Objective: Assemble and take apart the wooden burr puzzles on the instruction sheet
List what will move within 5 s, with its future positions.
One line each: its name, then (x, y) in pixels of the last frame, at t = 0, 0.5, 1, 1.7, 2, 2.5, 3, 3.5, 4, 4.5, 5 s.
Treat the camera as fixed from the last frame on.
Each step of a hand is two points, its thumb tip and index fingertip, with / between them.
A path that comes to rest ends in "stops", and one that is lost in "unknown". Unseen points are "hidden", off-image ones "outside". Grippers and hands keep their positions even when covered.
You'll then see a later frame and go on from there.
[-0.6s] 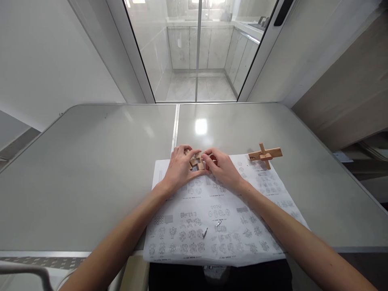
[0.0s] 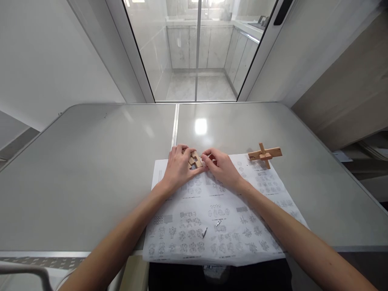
dark wooden notched slat marked 1: (266, 154) (266, 154) (266, 154) (266, 154) (266, 154) (271, 153) (269, 149) (265, 143) (268, 145) stops
dark wooden notched slat: (264, 156) (264, 156) (264, 156) (264, 156) (264, 156) (268, 159) (271, 156) (268, 149) (270, 151) (273, 151) (274, 151)
right hand: (203, 156)/(203, 161) (205, 154)/(206, 150) (221, 145)/(229, 140) (227, 144)/(237, 138) (259, 135)/(244, 140) (265, 136)/(251, 141) (254, 137)/(248, 142) (250, 135)/(244, 144) (253, 135)/(248, 144) (251, 139)/(248, 142) (255, 140)/(250, 142)

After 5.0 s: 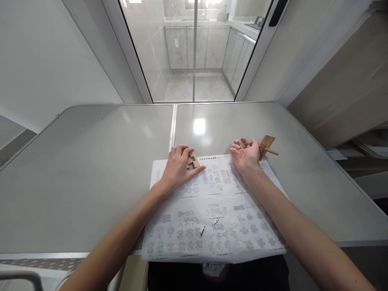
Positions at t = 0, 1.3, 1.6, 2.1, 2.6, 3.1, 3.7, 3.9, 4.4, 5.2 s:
dark wooden notched slat marked 1: (265, 145) (211, 158) (207, 165) (200, 159) (200, 159) (199, 158) (196, 155) (197, 160) (197, 158) (205, 149)
dark wooden slotted slat marked 2: hidden (212, 154) (208, 159) (199, 153) (199, 151) (197, 151) (195, 151) (199, 156) (200, 155) (208, 144)
dark wooden notched slat: (269, 150) (207, 159) (205, 165) (198, 160) (198, 157) (197, 158) (194, 157) (200, 161) (200, 160) (199, 146)
left hand: (204, 168)/(196, 152) (208, 170)/(201, 144) (207, 175)/(206, 145) (206, 170)/(203, 146) (205, 168)/(202, 145) (201, 166)/(202, 148) (202, 160)/(199, 146) (209, 171)/(199, 144) (209, 172)/(200, 143) (200, 158)/(199, 160)
right hand: (251, 140)/(246, 141) (200, 166)/(212, 173) (197, 172)/(211, 179) (199, 166)/(203, 176) (199, 165)/(196, 172) (196, 166)/(200, 177) (210, 152)/(203, 167) (208, 152)/(216, 170) (206, 150)/(216, 170) (211, 148)/(216, 162)

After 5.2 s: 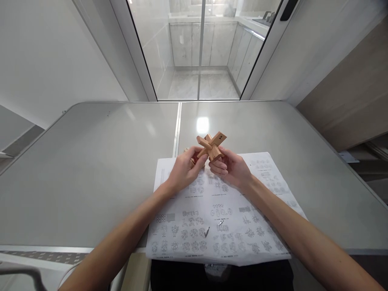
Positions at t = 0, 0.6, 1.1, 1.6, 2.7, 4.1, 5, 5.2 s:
dark wooden notched slat marked 1: (212, 148) (211, 151) (203, 144) (202, 144) (204, 145) (208, 146) (211, 150) (206, 152)
dark wooden slotted slat marked 2: (215, 143) (215, 145) (206, 144) (204, 144) (208, 146) (215, 148) (218, 149) (216, 153)
dark wooden notched slat: (206, 145) (206, 149) (206, 145) (206, 144) (209, 147) (214, 154) (210, 167) (205, 175)
left hand: (206, 157)/(204, 159) (205, 158)/(203, 163) (202, 155)/(199, 161) (200, 155)/(199, 160) (203, 158)/(202, 163) (213, 164)/(205, 161) (211, 161)/(200, 158) (205, 155)/(200, 164)
right hand: (218, 147)/(222, 161) (218, 143)/(216, 164) (213, 151)/(214, 167) (212, 151)/(218, 169) (212, 154)/(217, 168) (222, 143)/(207, 146) (224, 141)/(211, 150) (222, 142)/(208, 155)

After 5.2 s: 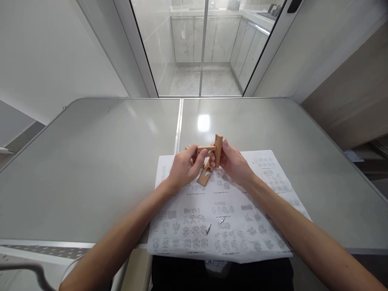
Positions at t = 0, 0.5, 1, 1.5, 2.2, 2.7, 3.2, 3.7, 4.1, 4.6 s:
dark wooden notched slat marked 1: (209, 149) (214, 150) (211, 147) (201, 142) (209, 174) (208, 173) (207, 175) stops
dark wooden slotted slat marked 2: (218, 150) (226, 150) (229, 148) (237, 142) (214, 158) (215, 165) stops
left hand: (207, 152)/(202, 161) (205, 148)/(206, 160) (201, 144)/(202, 157) (189, 136)/(189, 153) (206, 161)/(196, 173) (208, 162)/(202, 166) (207, 164)/(197, 167) (193, 149)/(189, 155) (181, 141)/(179, 149) (178, 150)/(166, 154)
right hand: (225, 139)/(210, 152) (235, 138)/(213, 146) (231, 137)/(218, 145) (240, 129)/(228, 141) (209, 152)/(211, 157) (210, 154)/(207, 156) (209, 154)/(208, 158) (209, 153)/(208, 159) (212, 150)/(211, 155) (212, 149)/(218, 160)

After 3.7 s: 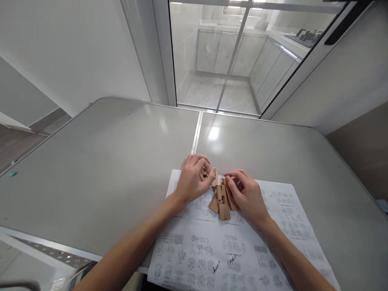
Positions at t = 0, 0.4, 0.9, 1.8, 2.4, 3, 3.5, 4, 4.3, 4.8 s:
left hand: (213, 169)/(208, 175) (201, 158)/(198, 165) (196, 166)/(184, 169) (200, 170)/(187, 171) (196, 167)/(183, 171) (195, 163)/(183, 168) (196, 161)/(183, 166) (194, 163)/(182, 168) (195, 163)/(183, 168) (208, 174)/(207, 169)
right hand: (228, 176)/(225, 181) (232, 173)/(229, 177) (232, 173)/(237, 185) (233, 176)/(239, 188) (234, 183)/(253, 193) (231, 185)/(248, 198) stops

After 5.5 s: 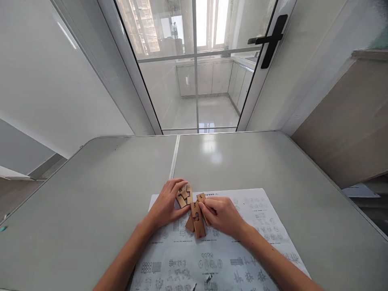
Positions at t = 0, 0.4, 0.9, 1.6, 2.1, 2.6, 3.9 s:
dark wooden notched slat marked 1: (198, 220) (198, 220) (198, 220) (198, 220) (198, 220) (198, 220) (207, 231)
dark wooden slotted slat marked 2: (204, 209) (204, 209) (204, 209) (204, 209) (204, 209) (204, 209) (216, 220)
light wooden notched block: (190, 194) (194, 194) (195, 193) (195, 193) (195, 195) (195, 194) (200, 197)
left hand: (189, 204)/(189, 184) (186, 201)/(184, 194) (184, 201)/(186, 189) (191, 203)/(199, 187) (190, 201)/(190, 183) (188, 203)/(183, 187) (197, 209)/(194, 187)
right hand: (202, 203)/(216, 215) (202, 204)/(216, 214) (202, 203)/(216, 215) (202, 204)/(216, 215) (202, 204)/(217, 214) (207, 196)/(202, 192) (200, 205)/(202, 188)

